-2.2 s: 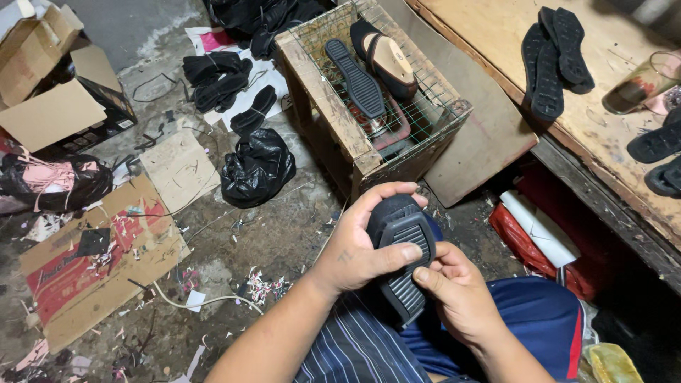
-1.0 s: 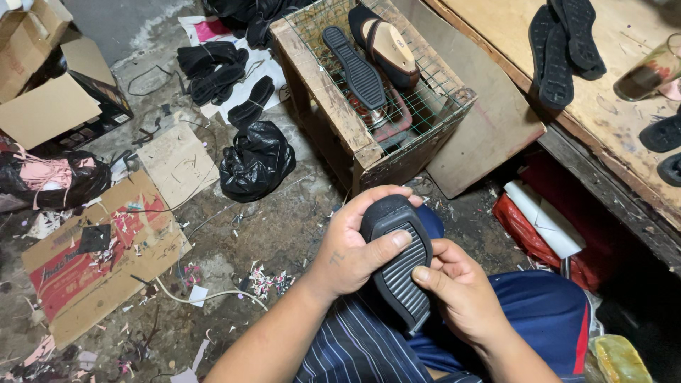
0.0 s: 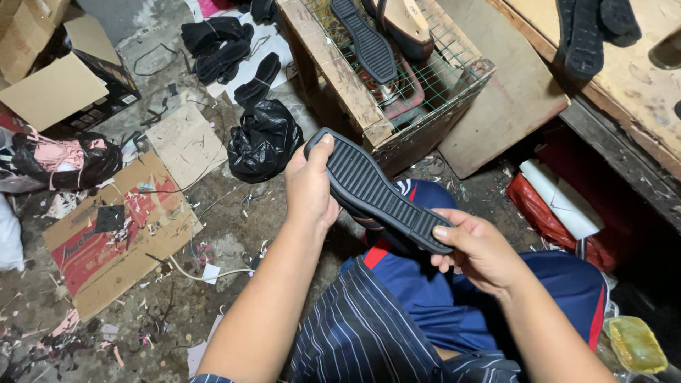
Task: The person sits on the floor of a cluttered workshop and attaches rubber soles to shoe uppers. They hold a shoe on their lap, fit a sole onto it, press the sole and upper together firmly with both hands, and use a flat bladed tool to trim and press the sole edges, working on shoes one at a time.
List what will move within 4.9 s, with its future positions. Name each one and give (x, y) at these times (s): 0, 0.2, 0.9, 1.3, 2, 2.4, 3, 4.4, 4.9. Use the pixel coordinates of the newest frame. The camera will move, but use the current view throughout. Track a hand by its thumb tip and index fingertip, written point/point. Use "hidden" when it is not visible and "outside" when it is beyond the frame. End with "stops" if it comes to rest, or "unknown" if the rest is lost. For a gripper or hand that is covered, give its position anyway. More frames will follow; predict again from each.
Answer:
black shoe with ribbed rubber sole: (378, 196) (372, 199) (369, 220) (507, 279) (508, 300) (492, 298) (494, 299) (505, 286) (459, 260)
left hand: (326, 139)/(332, 140) (323, 145)/(328, 145) (332, 200)/(323, 180) (434, 271)/(427, 244) (451, 312)/(458, 297) (565, 230)/(573, 242) (539, 237)/(560, 258) (522, 316)/(540, 245) (447, 277)/(456, 231)
right hand: (439, 231)/(424, 219) (426, 239)/(414, 224) (433, 270)/(433, 243) (601, 326)/(606, 309) (581, 316)/(585, 291) (554, 308)/(556, 278) (526, 320)/(550, 296) (526, 320)/(547, 293) (459, 280)/(471, 247)

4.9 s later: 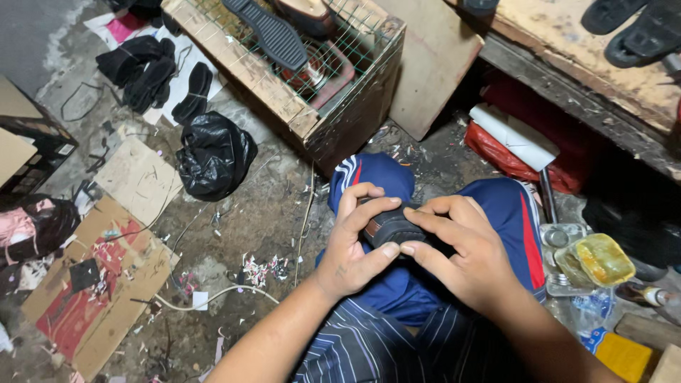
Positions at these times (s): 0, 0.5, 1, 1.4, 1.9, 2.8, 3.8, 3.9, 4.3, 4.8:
black shoe with ribbed rubber sole: (404, 232) (403, 229) (413, 230) (414, 228) (414, 223) (416, 227) (426, 218) (424, 218) (427, 219) (433, 217)
left hand: (396, 253)/(394, 204) (386, 245)/(382, 206) (382, 239)/(381, 209) (371, 232)/(374, 208) (357, 221)/(361, 198) (377, 236)/(367, 204) (380, 229)/(379, 200) (384, 230)/(392, 197) (427, 231)/(418, 195) (425, 226)/(417, 196)
right hand: (409, 251)/(412, 217) (397, 245)/(401, 221) (391, 237)/(397, 220) (388, 238)/(407, 200) (439, 238)/(450, 206) (418, 236)/(420, 212) (455, 229)/(468, 195) (454, 233)/(465, 203) (452, 232)/(462, 217) (465, 230)/(481, 202)

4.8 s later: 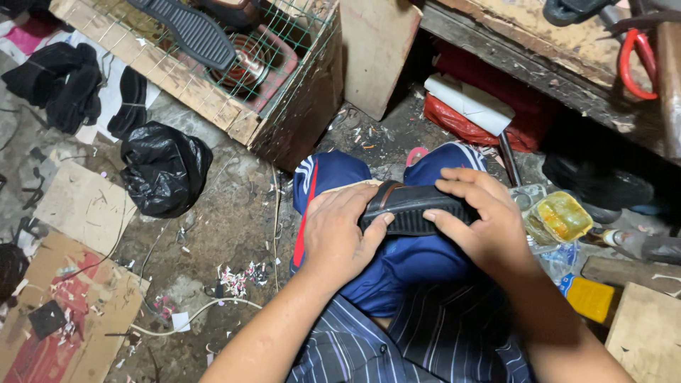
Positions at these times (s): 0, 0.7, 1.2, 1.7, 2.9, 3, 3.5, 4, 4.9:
black shoe with ribbed rubber sole: (396, 209) (403, 213) (403, 220) (399, 183) (374, 218) (375, 219) (372, 225) (373, 225) (366, 223)
left hand: (389, 219)/(376, 189) (386, 220)/(381, 191) (386, 240)/(385, 195) (398, 204)/(396, 154) (383, 223)/(378, 210) (383, 224)/(378, 211) (384, 230)/(377, 218) (383, 236)/(375, 223) (356, 230)/(352, 212)
right hand: (429, 216)/(441, 185) (447, 220)/(459, 196) (446, 228)/(463, 205) (435, 254)/(475, 183) (403, 220)/(408, 214) (402, 220)/(408, 215) (413, 237)/(425, 204) (415, 234)/(428, 210) (380, 235)/(384, 216)

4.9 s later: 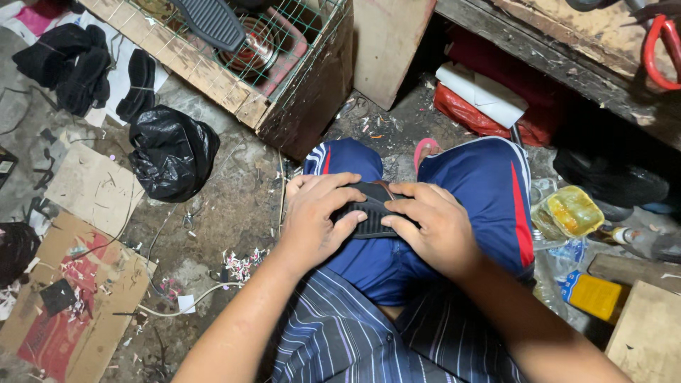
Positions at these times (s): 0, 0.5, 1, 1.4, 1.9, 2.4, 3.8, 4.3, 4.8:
black shoe with ribbed rubber sole: (372, 211) (375, 216) (374, 219) (375, 218) (383, 224) (373, 224) (400, 226) (388, 224) (393, 225)
left hand: (362, 218)/(359, 199) (367, 217)/(357, 207) (359, 217)/(352, 200) (346, 221)/(336, 210) (345, 227)/(331, 205) (345, 244)/(333, 198) (399, 256)/(399, 202) (361, 235)/(360, 194) (366, 231)/(369, 209)
right hand: (386, 223)/(391, 204) (383, 221)/(396, 208) (370, 226)/(372, 202) (365, 221)/(373, 208) (365, 227)/(362, 197) (386, 228)/(378, 197) (411, 247)/(416, 226) (380, 231)/(384, 214) (381, 233)/(390, 220)

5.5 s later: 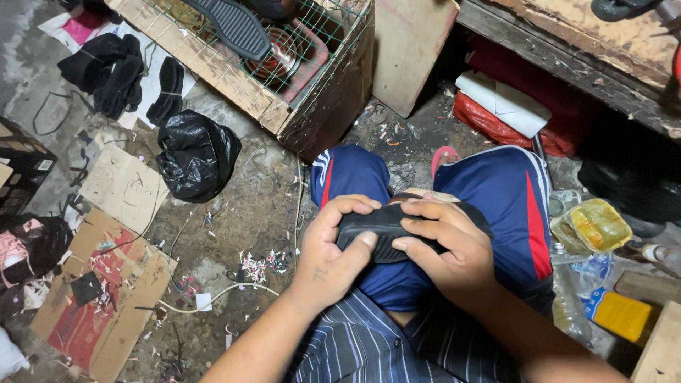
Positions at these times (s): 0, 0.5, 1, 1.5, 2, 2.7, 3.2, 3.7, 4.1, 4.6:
black shoe with ribbed rubber sole: (410, 228) (400, 229) (407, 209) (419, 208) (407, 210) (410, 214) (405, 217) (409, 220) (405, 224) (410, 212)
left hand: (370, 238)/(366, 214) (390, 249)/(361, 191) (405, 241)/(434, 179) (407, 236)/(437, 183) (422, 225)/(435, 185) (424, 229)/(438, 191) (460, 244)/(448, 202) (457, 248)/(448, 208) (439, 258)/(431, 212) (416, 243)/(408, 181)
right hand: (400, 244)/(408, 223) (405, 251)/(393, 196) (467, 219)/(489, 164) (448, 224)/(453, 195) (440, 219)/(457, 198) (457, 223)/(472, 205) (468, 236)/(482, 213) (467, 241)/(494, 209) (449, 248)/(475, 237) (480, 216)/(485, 199)

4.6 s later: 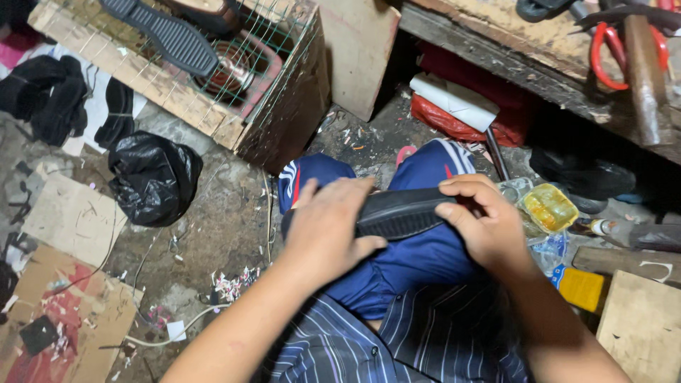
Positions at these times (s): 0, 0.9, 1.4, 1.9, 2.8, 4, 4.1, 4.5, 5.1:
black shoe with ribbed rubber sole: (375, 215) (363, 207) (369, 210) (369, 210) (385, 182) stops
wooden-handled cobbler's hammer: (644, 69) (644, 69) (644, 69) (648, 65) (652, 61) (451, 220) (470, 204) (598, 205) (482, 179)
left hand: (383, 245)/(369, 185) (364, 235)/(353, 189) (363, 238)/(349, 191) (343, 241)/(329, 202) (336, 183)/(331, 166) stops
right hand: (441, 211)/(444, 195) (382, 211)/(391, 200) (394, 218)/(392, 191) (371, 225)/(366, 200) (632, 112)/(654, 93) (463, 249)/(469, 236) (481, 248)/(490, 246) (532, 246)/(530, 243) (469, 230)/(474, 232)

